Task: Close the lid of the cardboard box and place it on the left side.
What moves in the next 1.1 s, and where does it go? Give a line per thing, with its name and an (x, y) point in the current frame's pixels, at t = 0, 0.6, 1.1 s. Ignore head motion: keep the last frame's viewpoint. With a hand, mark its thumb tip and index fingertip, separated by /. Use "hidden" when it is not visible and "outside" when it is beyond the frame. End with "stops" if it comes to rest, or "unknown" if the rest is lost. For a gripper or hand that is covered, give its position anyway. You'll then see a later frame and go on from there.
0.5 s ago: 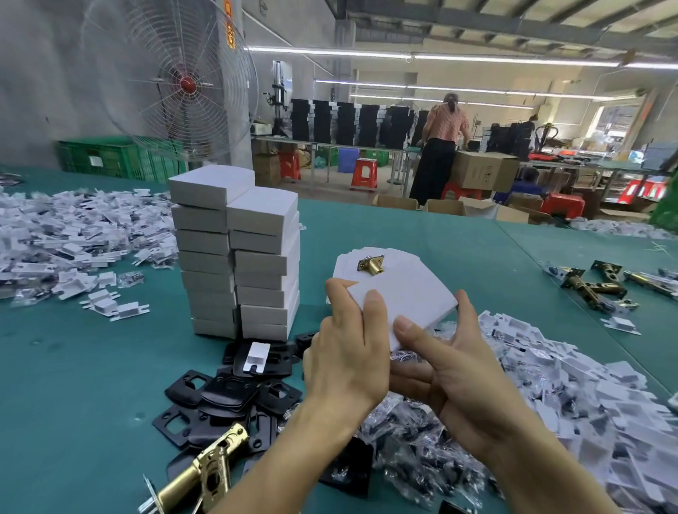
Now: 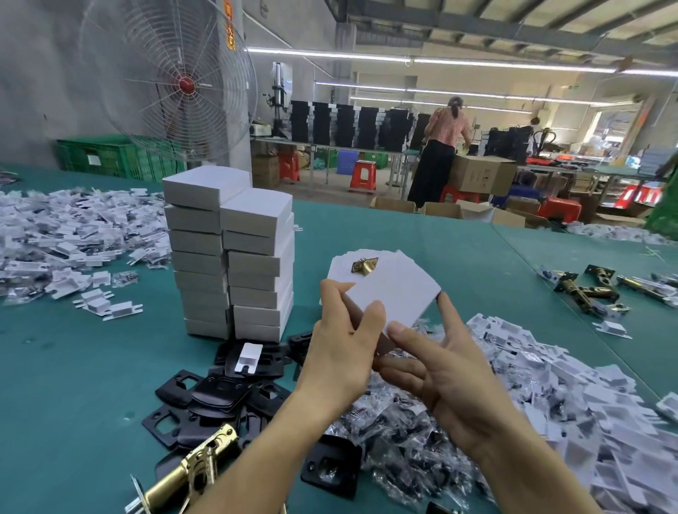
small white cardboard box: (391, 296) (338, 304) (306, 312)
left hand: (382, 301)/(365, 298) (254, 277)/(262, 276) (234, 269)/(237, 268)
right hand: (383, 330)/(415, 276) (351, 316)/(354, 282) (315, 311)/(315, 288)

